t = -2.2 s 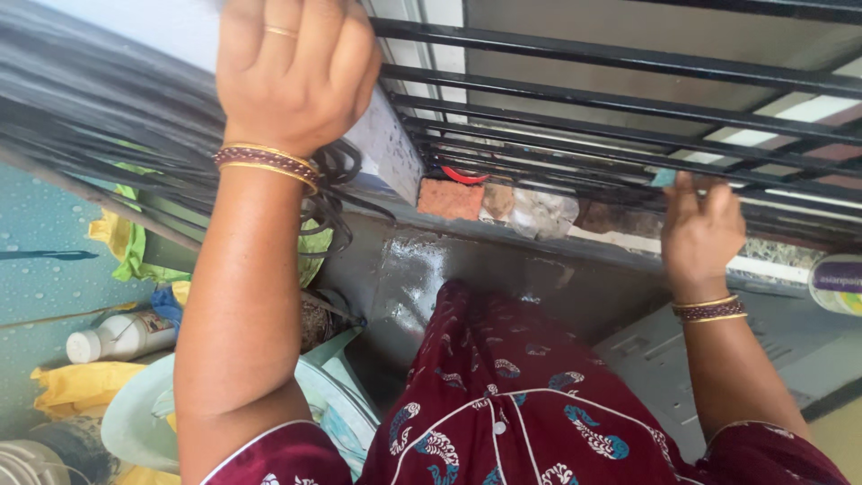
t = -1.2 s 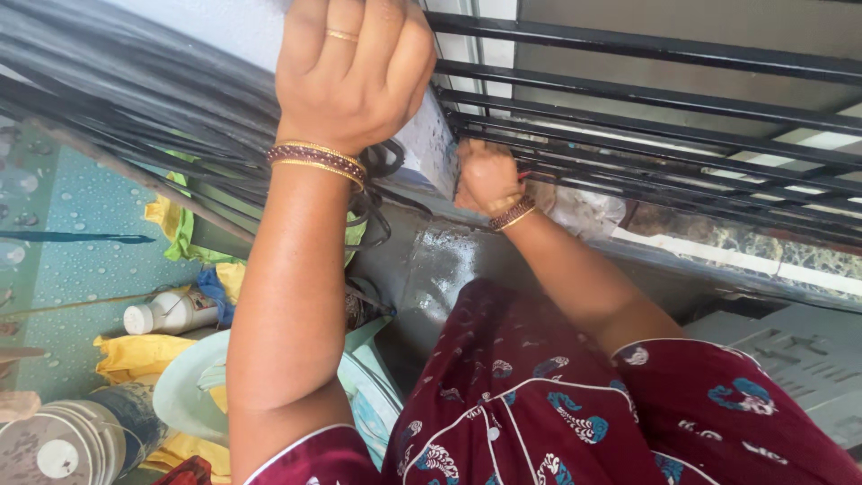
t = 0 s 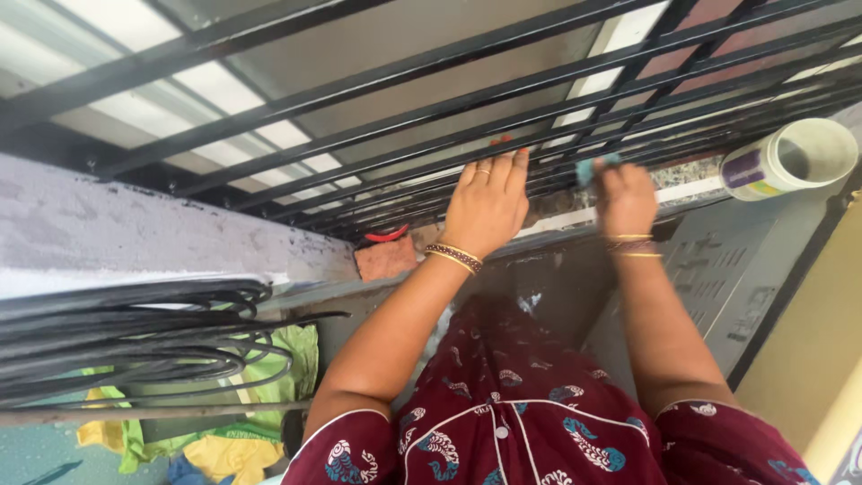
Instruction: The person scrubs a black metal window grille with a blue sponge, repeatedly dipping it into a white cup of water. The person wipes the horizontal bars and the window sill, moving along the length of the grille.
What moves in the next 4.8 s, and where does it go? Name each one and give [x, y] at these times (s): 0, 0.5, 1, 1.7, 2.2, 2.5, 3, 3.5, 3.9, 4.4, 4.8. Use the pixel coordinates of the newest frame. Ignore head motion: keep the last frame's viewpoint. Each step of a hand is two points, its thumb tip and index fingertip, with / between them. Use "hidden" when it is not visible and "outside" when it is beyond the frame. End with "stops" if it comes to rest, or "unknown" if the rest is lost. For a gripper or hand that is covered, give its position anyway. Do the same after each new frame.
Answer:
blue scrub sponge: [594, 168] [681, 141] [680, 129] [818, 80] [752, 86] [592, 149] [601, 137] outside [685, 101] [549, 157] [586, 115]
left hand: [522, 191]/[521, 148] [536, 169]/[522, 143] [535, 160]/[513, 144] [530, 156]/[509, 138] [535, 157]/[513, 134] [532, 168]/[513, 141] [532, 175]/[516, 147] [532, 161]/[519, 139] [535, 164]/[518, 140] [529, 149]/[517, 133] [516, 173]/[503, 157]
right hand: [590, 169]/[596, 179] [666, 155]/[670, 150] [702, 131]/[706, 130] [834, 91]/[841, 75] [724, 117]/[731, 93] [597, 164]/[599, 160] [594, 157]/[603, 130] outside [682, 128]/[695, 88] [536, 171]/[547, 155] [578, 132]/[574, 109]

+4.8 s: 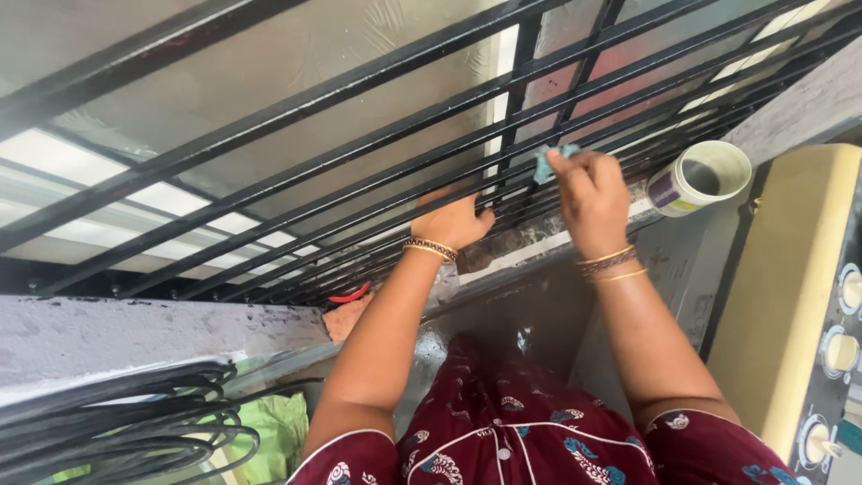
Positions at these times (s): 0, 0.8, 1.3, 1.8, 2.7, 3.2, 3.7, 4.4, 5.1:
blue scrub sponge: [552, 160] outside [762, 54] [563, 138] [620, 87] hidden hidden outside outside
left hand: [491, 212]/[477, 196] [500, 202]/[481, 182] [493, 196]/[478, 181] [484, 202]/[470, 185] [491, 197]/[476, 178] [495, 192]/[480, 180] [496, 196]/[483, 183] [493, 203]/[478, 189] [496, 211]/[493, 185]
right hand: [546, 175]/[541, 155] outside [757, 90]/[780, 41] [543, 157]/[570, 118] [621, 109]/[629, 65] unknown

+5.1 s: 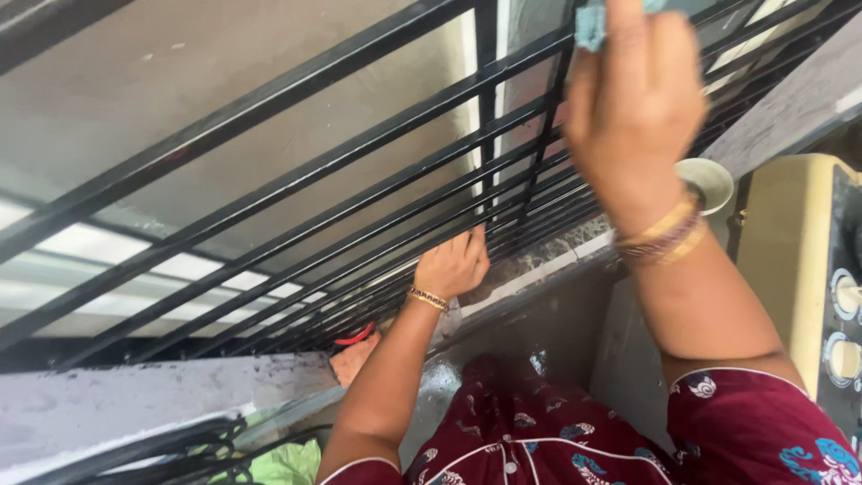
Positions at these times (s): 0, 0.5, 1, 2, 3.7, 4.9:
blue scrub sponge: [602, 23] hidden hidden [449, 156] [233, 105] hidden
left hand: [480, 246]/[475, 221] [468, 238]/[462, 226] [475, 241]/[469, 235] [459, 313]/[456, 287] [392, 252]/[382, 236] [418, 235]/[411, 213]

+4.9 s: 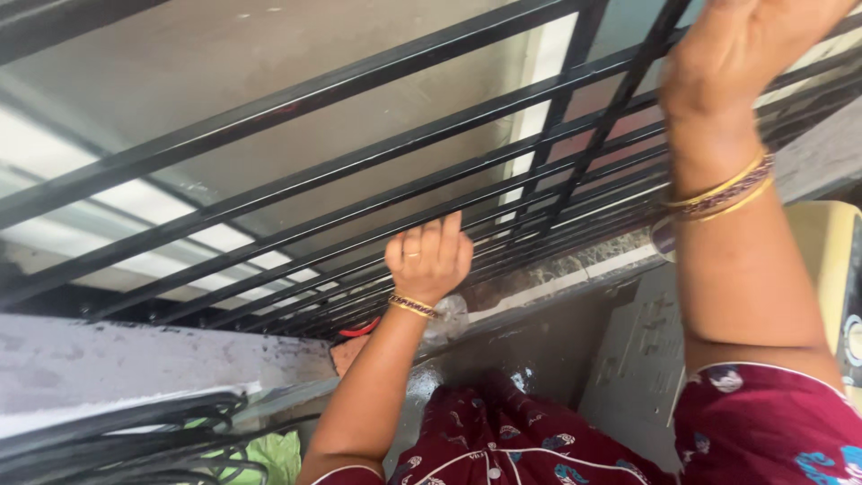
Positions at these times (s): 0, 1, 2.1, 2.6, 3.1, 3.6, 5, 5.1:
blue scrub sponge: hidden hidden hidden hidden hidden [517, 125] [631, 92] [628, 121]
left hand: [456, 226]/[452, 204] [430, 230]/[435, 215] [449, 235]/[445, 216] [447, 236]/[444, 216] [450, 231]/[449, 213] stops

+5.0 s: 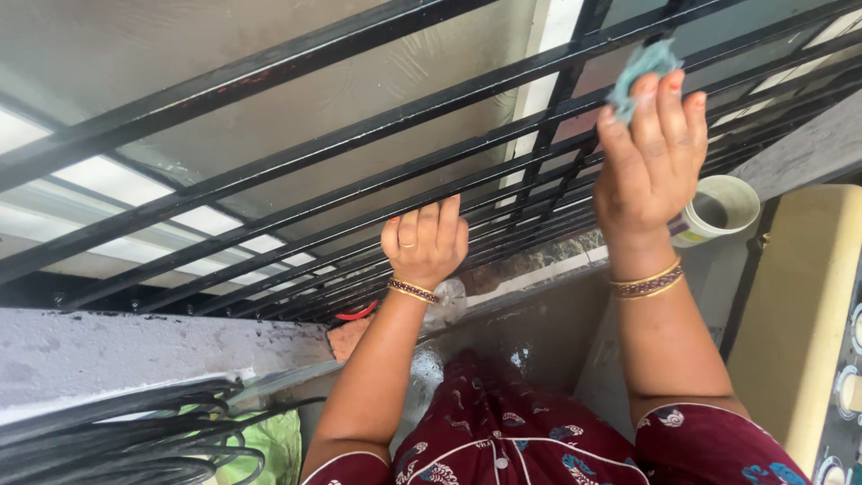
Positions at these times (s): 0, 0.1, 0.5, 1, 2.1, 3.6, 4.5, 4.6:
blue scrub sponge: [642, 74] [637, 104] [659, 96] [641, 60] [543, 148] hidden hidden [730, 165]
left hand: [451, 211]/[450, 191] [452, 211]/[451, 191] [451, 209]/[449, 190] [449, 209]/[450, 189] [453, 208]/[451, 186] [443, 193]/[439, 179] [439, 204]/[439, 188] [440, 204]/[440, 185]
right hand: [607, 124]/[601, 118] [616, 129]/[606, 126] [679, 106]/[715, 91] [635, 94]/[626, 70] [528, 161]/[564, 118] [717, 189]/[723, 187] [725, 195]/[745, 185] [715, 169]/[739, 163]

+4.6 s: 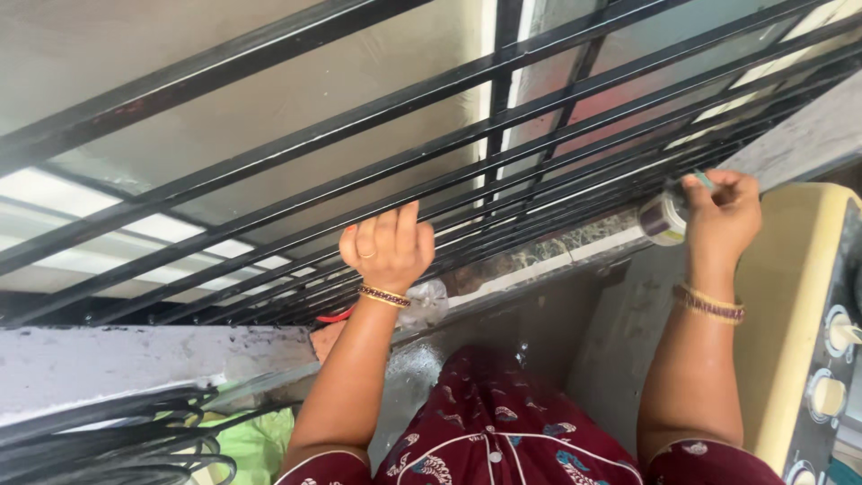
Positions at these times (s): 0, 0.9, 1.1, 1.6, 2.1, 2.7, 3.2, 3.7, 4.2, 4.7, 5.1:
blue scrub sponge: [700, 182] [559, 163] [543, 137] [542, 177] [538, 175] [509, 191] [446, 220] [503, 207] [504, 214] [490, 227] [608, 170]
right hand: [686, 185]/[709, 179] [564, 154]/[571, 139] [554, 152]/[536, 129] [536, 200]/[541, 166] [512, 178]/[536, 156] [516, 199]/[514, 176] [458, 243]/[444, 225] [494, 214]/[495, 196] [495, 215]/[501, 196] [507, 240]/[490, 210] [600, 177]/[602, 158]

